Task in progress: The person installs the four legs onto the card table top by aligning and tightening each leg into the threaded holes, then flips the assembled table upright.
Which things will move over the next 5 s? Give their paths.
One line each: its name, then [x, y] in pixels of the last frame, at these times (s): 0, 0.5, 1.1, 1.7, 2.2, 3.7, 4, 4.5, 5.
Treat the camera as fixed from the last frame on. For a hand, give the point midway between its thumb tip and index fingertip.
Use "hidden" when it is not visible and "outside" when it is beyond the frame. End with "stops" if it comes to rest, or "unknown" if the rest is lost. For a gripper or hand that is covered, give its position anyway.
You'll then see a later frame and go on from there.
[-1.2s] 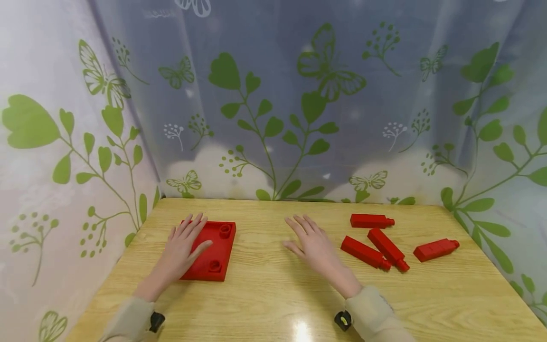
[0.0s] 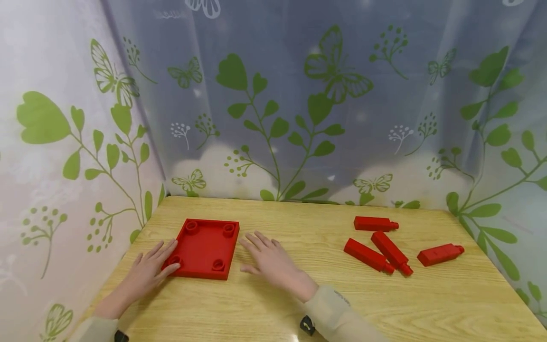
red square table top: [203, 249] [211, 249] [228, 248] [235, 249] [246, 249] [297, 251] [304, 254] [311, 259] [311, 259]
left hand: [185, 249] [192, 251] [208, 251] [214, 250] [225, 249] [275, 250] [279, 254] unknown

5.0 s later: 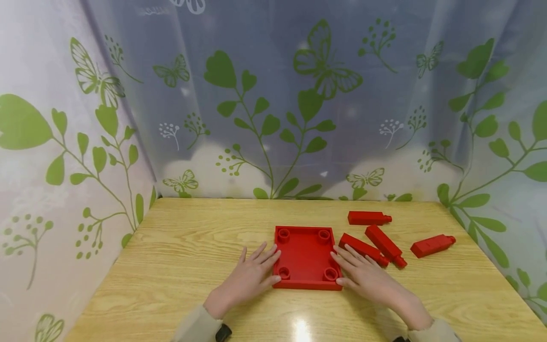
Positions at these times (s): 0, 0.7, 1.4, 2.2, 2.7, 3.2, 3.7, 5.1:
red table leg: [364, 250] [364, 250] [364, 250] [364, 250] [359, 249] [356, 242] [344, 223] [287, 209]

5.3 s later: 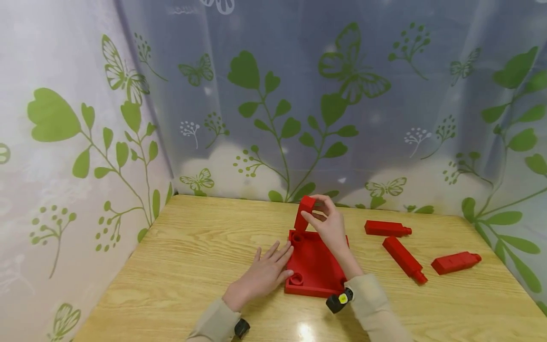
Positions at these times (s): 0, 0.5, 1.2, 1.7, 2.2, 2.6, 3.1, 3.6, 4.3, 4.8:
right hand: [305, 204] [299, 208] [297, 212] stops

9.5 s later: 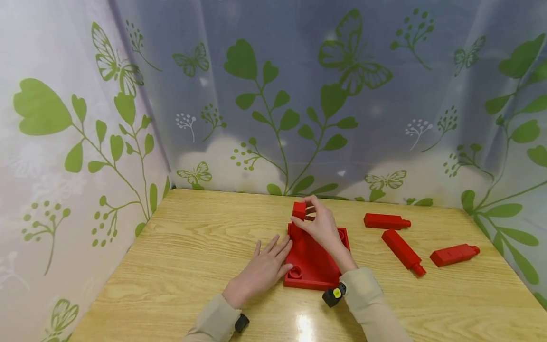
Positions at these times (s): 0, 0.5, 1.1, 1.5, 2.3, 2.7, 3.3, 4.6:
red table leg: [403, 252] [403, 252] [403, 252] [403, 252] [403, 252] [403, 252] [402, 252] [402, 239]
right hand: [295, 209] [296, 209] [296, 209] [302, 211] [367, 223] [385, 228] [388, 234] [392, 228]

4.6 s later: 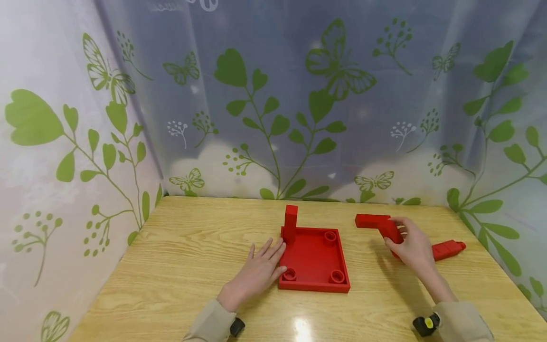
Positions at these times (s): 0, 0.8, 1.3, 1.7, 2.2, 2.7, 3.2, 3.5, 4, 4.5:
red table leg: [391, 237] [374, 228] [354, 218] [339, 217] [335, 218] [333, 220] stops
right hand: [382, 227] [369, 218] [351, 209] [338, 205] [331, 206] [332, 209] [331, 211] stops

